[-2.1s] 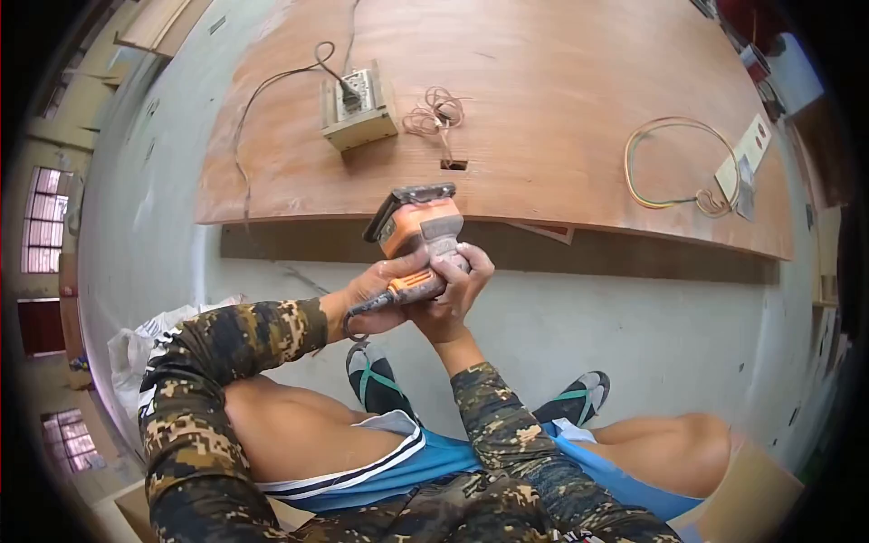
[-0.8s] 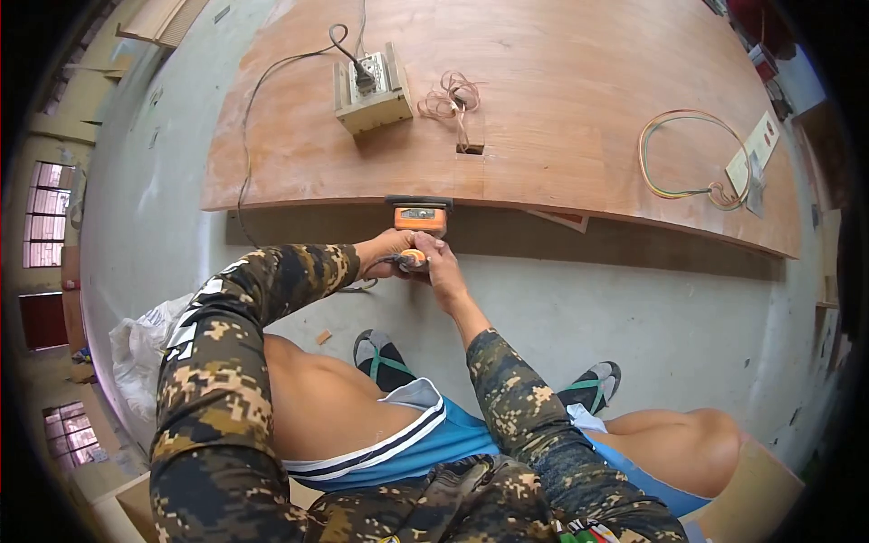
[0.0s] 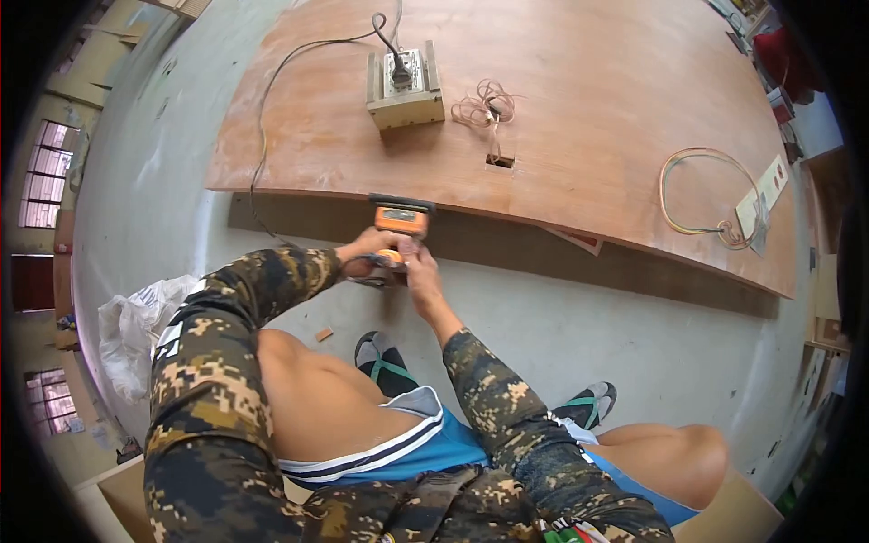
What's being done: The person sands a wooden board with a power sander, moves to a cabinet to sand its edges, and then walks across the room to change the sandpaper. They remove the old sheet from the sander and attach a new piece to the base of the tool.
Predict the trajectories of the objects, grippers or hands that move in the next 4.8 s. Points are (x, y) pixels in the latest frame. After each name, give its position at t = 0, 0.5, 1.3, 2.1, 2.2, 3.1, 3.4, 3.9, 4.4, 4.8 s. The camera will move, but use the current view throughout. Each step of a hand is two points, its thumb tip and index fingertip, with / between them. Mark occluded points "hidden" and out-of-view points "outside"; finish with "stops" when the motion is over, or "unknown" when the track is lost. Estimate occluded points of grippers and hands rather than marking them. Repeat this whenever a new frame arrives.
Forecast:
orange and grey power sander: (399, 224) (390, 224) (238, 208) (266, 212) (287, 213) (313, 215) (317, 216) (357, 219) (367, 223) (421, 230)
left hand: (407, 240)/(411, 238) (399, 244)/(399, 237) (245, 225)/(242, 225) (270, 230)/(272, 228) (292, 233)/(293, 229) (315, 237)/(318, 238) (320, 235)/(323, 233) (363, 243)/(365, 235) (368, 241)/(370, 243) (425, 253)/(426, 252)
right hand: (404, 238)/(401, 243) (467, 265)/(471, 248) (534, 163)/(554, 139) (532, 160)/(552, 136) (532, 160)/(553, 136) (530, 159)/(552, 137) (531, 160)/(554, 138) (529, 158)/(553, 137) (534, 155)/(557, 143) (482, 256)/(478, 267)

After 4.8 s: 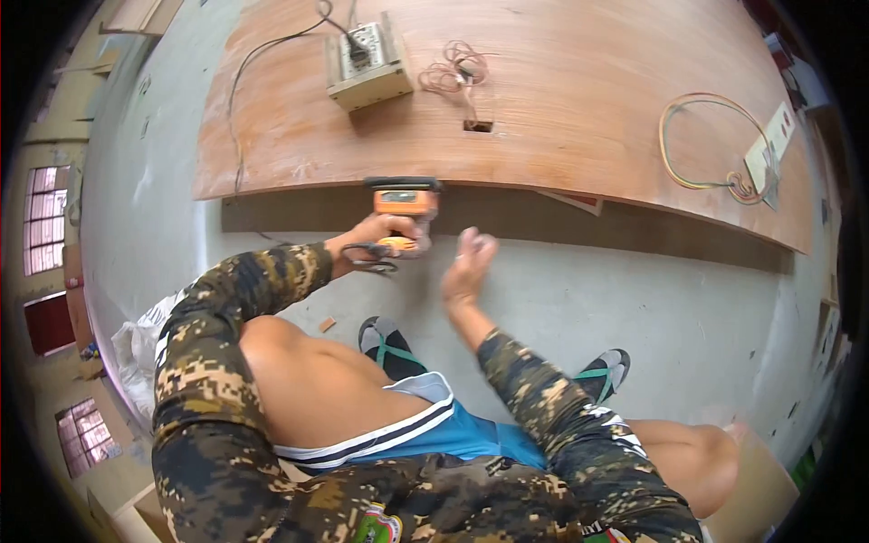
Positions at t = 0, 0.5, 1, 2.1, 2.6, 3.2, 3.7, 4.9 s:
orange and grey power sander: (403, 208) (457, 208) (462, 208) (498, 215) (515, 214) (498, 212) (403, 209) (368, 207)
left hand: (411, 232)/(412, 230) (457, 228)/(459, 228) (384, 149)/(364, 127) (408, 157)/(375, 116) (407, 155)/(374, 120) (390, 144)/(370, 113) (352, 147)/(342, 123) (273, 158)/(301, 145)
right hand: (469, 229)/(468, 240) (490, 222)/(462, 212) (495, 221)/(473, 214) (529, 231)/(504, 223) (541, 232)/(521, 225) (529, 232)/(505, 222) (436, 223)/(400, 225) (389, 216)/(365, 225)

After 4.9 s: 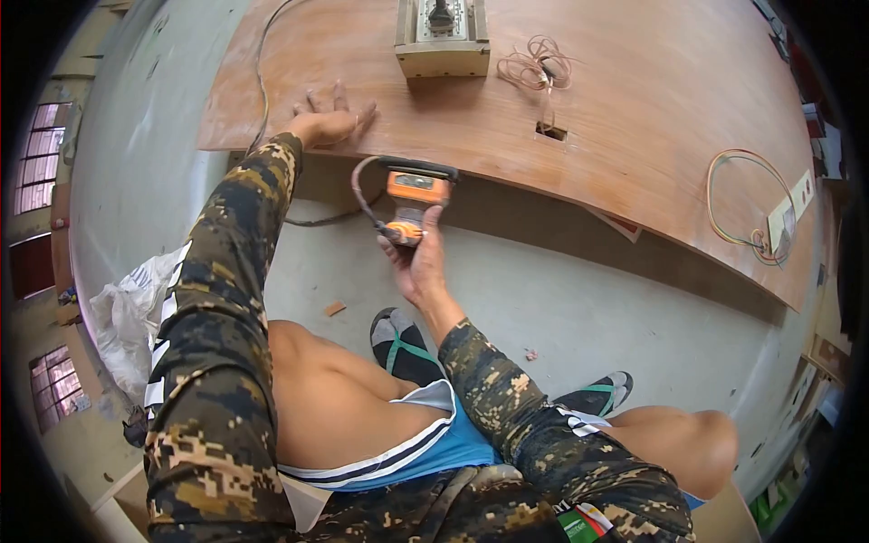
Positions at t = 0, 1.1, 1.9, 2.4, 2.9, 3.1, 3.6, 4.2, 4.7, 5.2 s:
orange and grey power sander: (417, 191) (377, 187) (442, 197) (384, 188) (368, 185) (363, 185) (364, 185) (365, 184) (358, 186) (371, 187)
left hand: (306, 115)/(339, 106) (307, 116)/(331, 98) (300, 117)/(336, 98) (302, 112)/(326, 97) (288, 113)/(320, 91) (291, 114)/(322, 93) (298, 114)/(324, 93) (305, 117)/(329, 93) (301, 118)/(332, 91) (287, 119)/(318, 91)
right hand: (442, 207)/(407, 210) (395, 194)/(378, 198) (468, 210)/(436, 213) (398, 195)/(386, 200) (372, 194)/(375, 201) (361, 192)/(370, 200) (361, 194)/(374, 202) (361, 194)/(372, 203) (360, 194)/(369, 203) (375, 199)/(380, 204)

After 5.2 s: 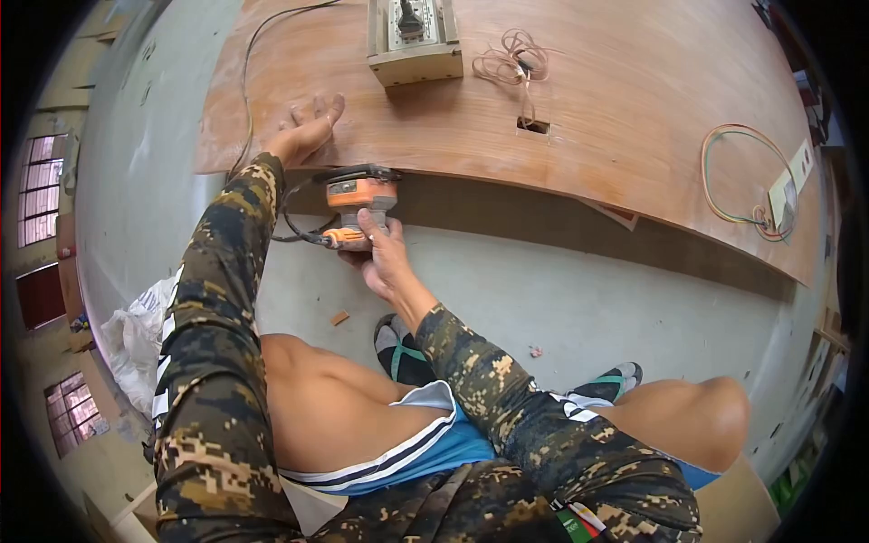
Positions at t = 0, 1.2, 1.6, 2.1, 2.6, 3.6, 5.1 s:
orange and grey power sander: (361, 198) (445, 205) (453, 204) (445, 204) (459, 206) (506, 212) (650, 245)
left hand: (276, 138)/(304, 108) (286, 132)/(314, 105) (502, 108)/(491, 86) (586, 172)/(611, 134) (583, 161)/(608, 129) (584, 162)/(611, 131) (588, 162)/(614, 131)
right hand: (364, 210)/(372, 214) (455, 219)/(453, 222) (464, 221)/(458, 224) (471, 212)/(451, 221) (491, 214)/(469, 220) (517, 218)/(506, 230) (658, 259)/(652, 269)

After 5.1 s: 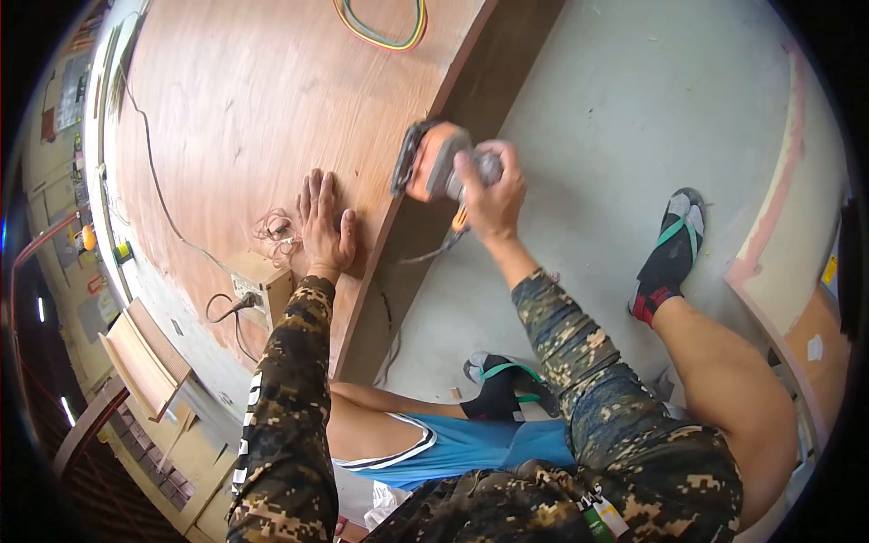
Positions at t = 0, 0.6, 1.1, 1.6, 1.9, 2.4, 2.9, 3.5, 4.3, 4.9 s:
orange and grey power sander: (440, 162) (470, 98) (472, 94) (449, 142) (490, 63) (448, 144) (487, 70) (469, 104) (515, 18) (498, 47)
right hand: (457, 156)/(481, 151) (496, 88)/(507, 92) (498, 82)/(511, 84) (477, 129)/(491, 126) (519, 50)/(527, 53) (477, 135)/(488, 131) (515, 68)/(527, 63) (515, 88)/(512, 92) (540, 8)/(551, 11) (526, 41)/(540, 36)

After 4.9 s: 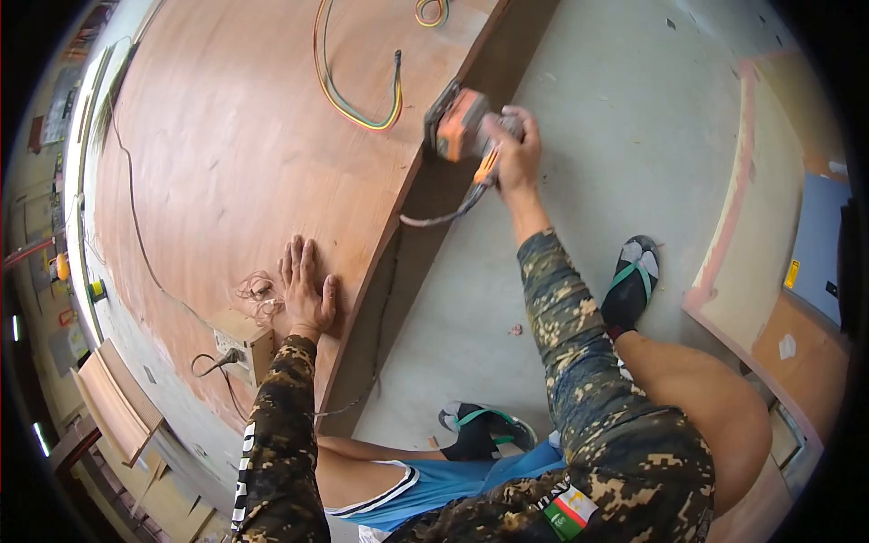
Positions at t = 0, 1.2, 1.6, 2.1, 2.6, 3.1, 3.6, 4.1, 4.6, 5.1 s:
orange and grey power sander: (463, 125) (462, 130) (463, 128) (472, 108) (473, 111) (474, 108) (484, 80) (441, 168) (460, 127) (390, 285)
right hand: (488, 120)/(500, 112) (505, 124)/(490, 136) (509, 120)/(494, 128) (491, 106)/(508, 93) (485, 112)/(509, 99) (489, 108)/(511, 96) (508, 78)/(522, 70) (461, 172)/(479, 156) (492, 125)/(497, 118) (420, 280)/(423, 272)

